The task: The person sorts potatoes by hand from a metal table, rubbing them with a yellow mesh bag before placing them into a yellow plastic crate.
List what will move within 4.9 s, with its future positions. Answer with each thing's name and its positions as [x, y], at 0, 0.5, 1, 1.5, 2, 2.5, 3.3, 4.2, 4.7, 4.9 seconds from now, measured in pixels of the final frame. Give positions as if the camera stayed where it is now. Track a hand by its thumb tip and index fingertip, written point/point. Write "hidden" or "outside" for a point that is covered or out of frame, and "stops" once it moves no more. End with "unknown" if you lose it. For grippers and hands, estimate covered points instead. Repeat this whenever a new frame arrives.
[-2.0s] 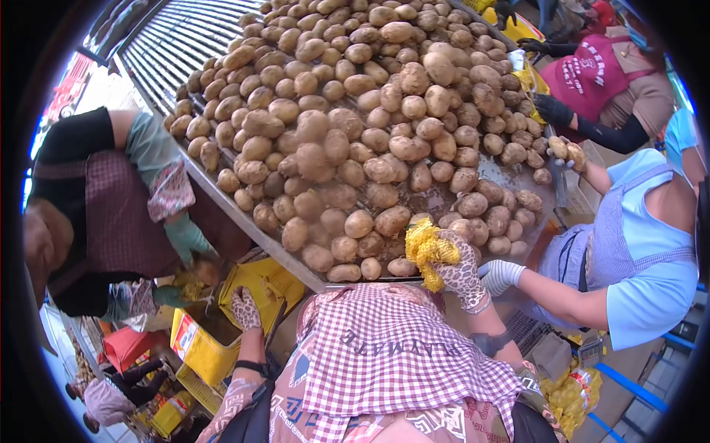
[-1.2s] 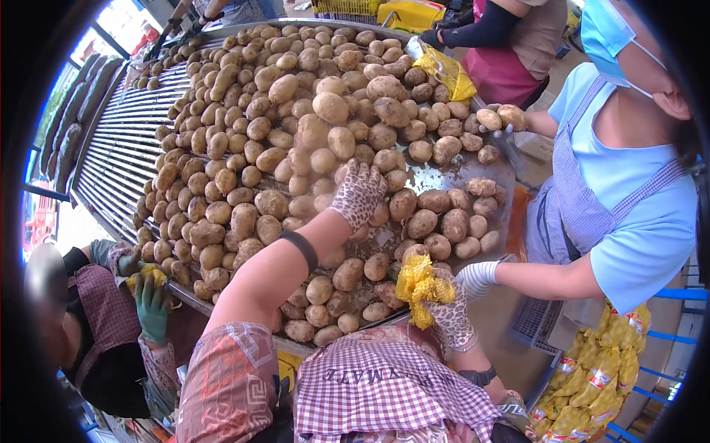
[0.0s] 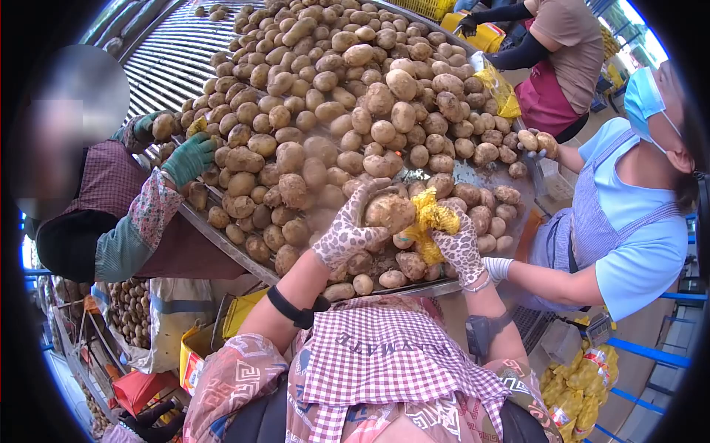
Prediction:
yellow mesh bag: [429, 221] [428, 214] [394, 230] [402, 213] [385, 241] [399, 197] [385, 181] [385, 213] [389, 190] [354, 217]
muddy potato: [389, 213] [371, 241] [355, 244] [359, 251] [367, 265] [349, 244] [347, 245] [346, 235] stops
left hand: [396, 235]/[388, 179] [375, 262]/[372, 206] [330, 227]/[357, 226] [339, 232]/[369, 229] [344, 233]/[364, 227] [334, 220]/[363, 219] [339, 229]/[368, 223] [364, 251]/[346, 215] [347, 252]/[324, 221] [354, 246]/[336, 215]
right hand: [427, 229]/[440, 201] [425, 223]/[436, 200] [395, 239]/[396, 213] [404, 223]/[407, 198] [393, 247]/[389, 224] [398, 207]/[400, 183] [387, 196]/[388, 169] [387, 224]/[383, 200] [404, 210]/[395, 182] [375, 232]/[365, 206]

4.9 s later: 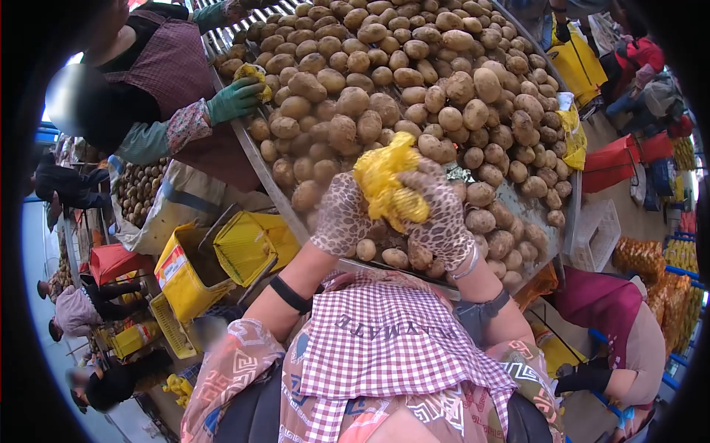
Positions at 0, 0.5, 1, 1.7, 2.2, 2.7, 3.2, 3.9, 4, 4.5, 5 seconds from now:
yellow mesh bag: [389, 181] [404, 189] [409, 213] [519, 231] [518, 262] [526, 241] [496, 178] [451, 196] [468, 177] [458, 187] [485, 207]
muddy potato: [368, 197] [370, 199] [307, 220] hidden hidden hidden hidden hidden hidden hidden hidden
smooth oval potato: [475, 114] [475, 114] [475, 114] [475, 114] [475, 114] [484, 142] [432, 167] [401, 196] [387, 195] [305, 233] hidden
left hand: [376, 210]/[373, 172] [346, 186]/[366, 184] [284, 212]/[309, 202] [205, 247]/[209, 244] [479, 133]/[491, 103] [502, 139]/[507, 130] [430, 137]/[448, 145] [388, 165]/[426, 180] [368, 169]/[405, 181] [257, 232]/[291, 219] [284, 197]/[274, 184]
right hand: [403, 205]/[405, 175] [400, 192]/[401, 176] [415, 228]/[424, 202] [516, 233]/[518, 221] [518, 268]/[524, 256] [533, 251]/[540, 243] [496, 184]/[507, 171] [448, 205]/[461, 182] [468, 181]/[479, 167] [461, 191]/[460, 178] [488, 212]/[496, 198]

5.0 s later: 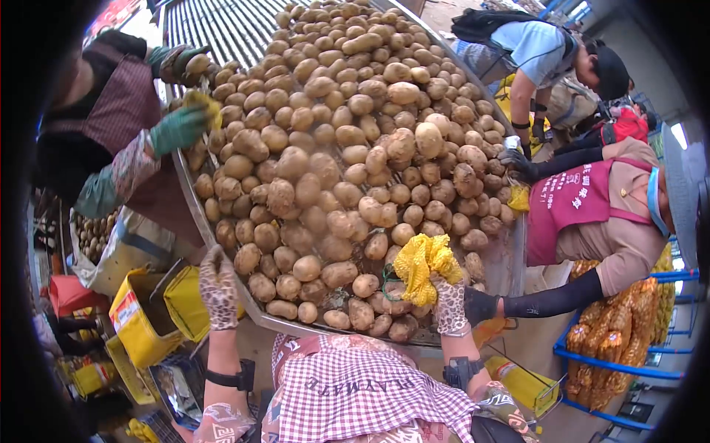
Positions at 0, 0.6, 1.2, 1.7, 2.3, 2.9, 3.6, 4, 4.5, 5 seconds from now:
yellow mesh bag: [425, 266] [442, 294] [461, 242] [371, 284] [427, 276] [432, 300] [460, 242] [429, 267] [401, 274] [413, 247]
pale oval potato: [428, 138] [443, 125] [400, 224] [269, 280] [195, 312] hidden hidden hidden hidden hidden
rough round potato: hidden hidden hidden hidden hidden [405, 178] [408, 222] [381, 252] [367, 282] [353, 267]
left hand: [227, 261]/[217, 247] [427, 147]/[446, 139] [391, 184]/[419, 204] [374, 300]/[377, 253] [183, 300]/[193, 296] [385, 203]/[403, 172] [405, 215]/[413, 208] [375, 251]/[386, 231] [360, 262]/[377, 255] [342, 239]/[365, 245]
right hand: [427, 271]/[436, 255] [441, 300]/[456, 289] [449, 260]/[478, 232] [386, 294]/[394, 263] [431, 285]/[436, 270] [446, 299]/[450, 287] [449, 253]/[471, 230] [423, 271]/[432, 250] [396, 286]/[409, 261] [408, 249]/[408, 238]

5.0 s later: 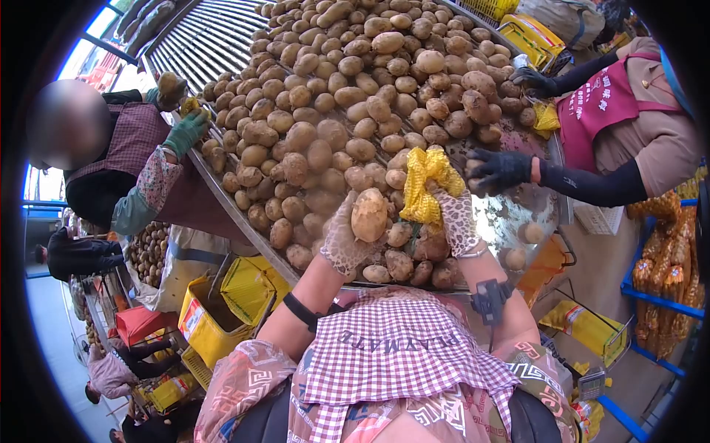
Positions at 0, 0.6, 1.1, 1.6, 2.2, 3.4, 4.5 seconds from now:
yellow mesh bag: [428, 182] [366, 211] [371, 206] [366, 229] [386, 193] [403, 179] [280, 235]
rough round potato: [369, 215] hidden hidden hidden [352, 215] [351, 229] hidden
left hand: [352, 190]/[377, 190] [347, 193]/[375, 189] [339, 199]/[372, 195] [332, 195]/[344, 177] [366, 229]/[347, 189] [328, 224]/[352, 201] [270, 231]/[294, 219]
right hand: [422, 185]/[422, 174] [385, 207]/[391, 177] [386, 214]/[395, 179] [377, 231]/[381, 200] [397, 210]/[394, 182] [413, 206]/[410, 173] [311, 254]/[279, 229]

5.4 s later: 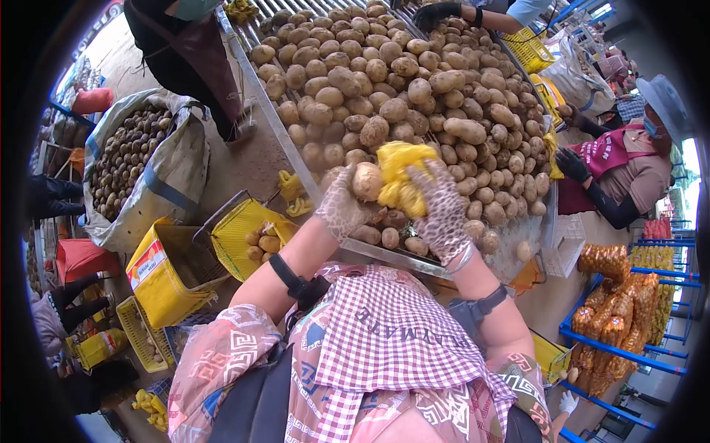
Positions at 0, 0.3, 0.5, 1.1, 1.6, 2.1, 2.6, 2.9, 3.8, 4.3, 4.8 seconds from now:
yellow mesh bag: [404, 175] [465, 209] [506, 236] [512, 299] [507, 305] [514, 296] [512, 310] [507, 329] [529, 290] [530, 280] [536, 276]
rough round potato: [367, 182] [294, 192] [253, 231] hidden hidden hidden hidden hidden hidden hidden hidden
small round potato: hidden hidden hidden hidden hidden [520, 235] [536, 249] [552, 246] [527, 235] hidden hidden
long potato: [466, 130] [466, 130] [466, 130] [466, 130] [466, 130] [466, 130] [466, 130] [466, 130] [466, 130] [470, 132] [483, 164]
left hand: [351, 159]/[370, 162] [277, 182]/[295, 179] [242, 216]/[252, 217] [405, 250]/[422, 219] [464, 258]/[476, 221] [506, 257]/[501, 231] [534, 259]/[542, 256] [558, 245]/[557, 250] [536, 232]/[530, 226] [486, 146]/[483, 122] [493, 143]/[506, 151]
right hand: [420, 202]/[415, 172] [465, 226]/[480, 206] [502, 246]/[516, 241] [511, 305]/[515, 305] [507, 311]/[512, 309] [516, 302]/[520, 300] [516, 315]/[517, 318] [510, 331]/[506, 331] [534, 297]/[528, 293] [535, 287]/[529, 285] [541, 282]/[534, 279]

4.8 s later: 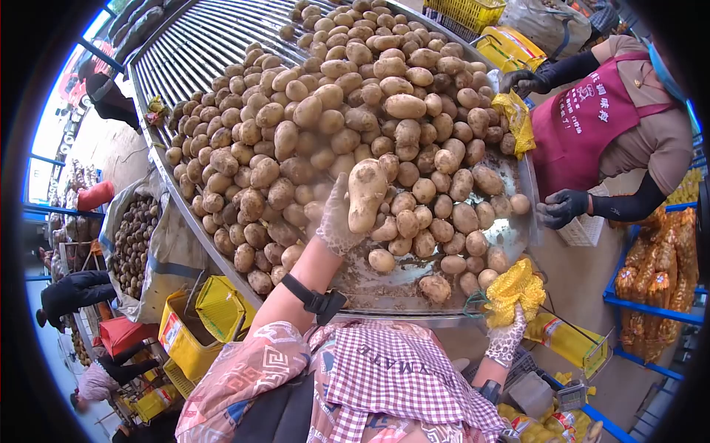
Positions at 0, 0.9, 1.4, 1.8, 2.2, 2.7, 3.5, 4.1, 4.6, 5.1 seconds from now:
yellow mesh bag: [514, 292] [506, 280] [505, 277] [507, 272] [511, 233] [451, 259] [504, 195] [484, 201] [460, 204] [436, 249]
long potato: [366, 194] [455, 259] [455, 259] [455, 259] [455, 259] [455, 259] [455, 259] [455, 259] [455, 259] hidden
large oval potato: [405, 106] [405, 106] [397, 87] [417, 141] [436, 182] [411, 187] [406, 202] [396, 221] [377, 222] [237, 288]
left hand: [349, 172]/[379, 170] [406, 182]/[392, 152] [422, 111]/[420, 93] [406, 110]/[428, 121] [432, 159]/[446, 155] [399, 168]/[424, 168] [393, 177]/[424, 183] [389, 194]/[417, 193] [362, 205]/[396, 201] [203, 288]/[230, 265]
right hand: [519, 302]/[515, 295] [509, 290]/[509, 283] [508, 285]/[510, 277] [510, 283]/[509, 274] [507, 250]/[528, 227] [460, 263]/[463, 241] [492, 208]/[506, 187] [478, 212]/[487, 189] [444, 220]/[456, 198] [434, 252]/[449, 235]

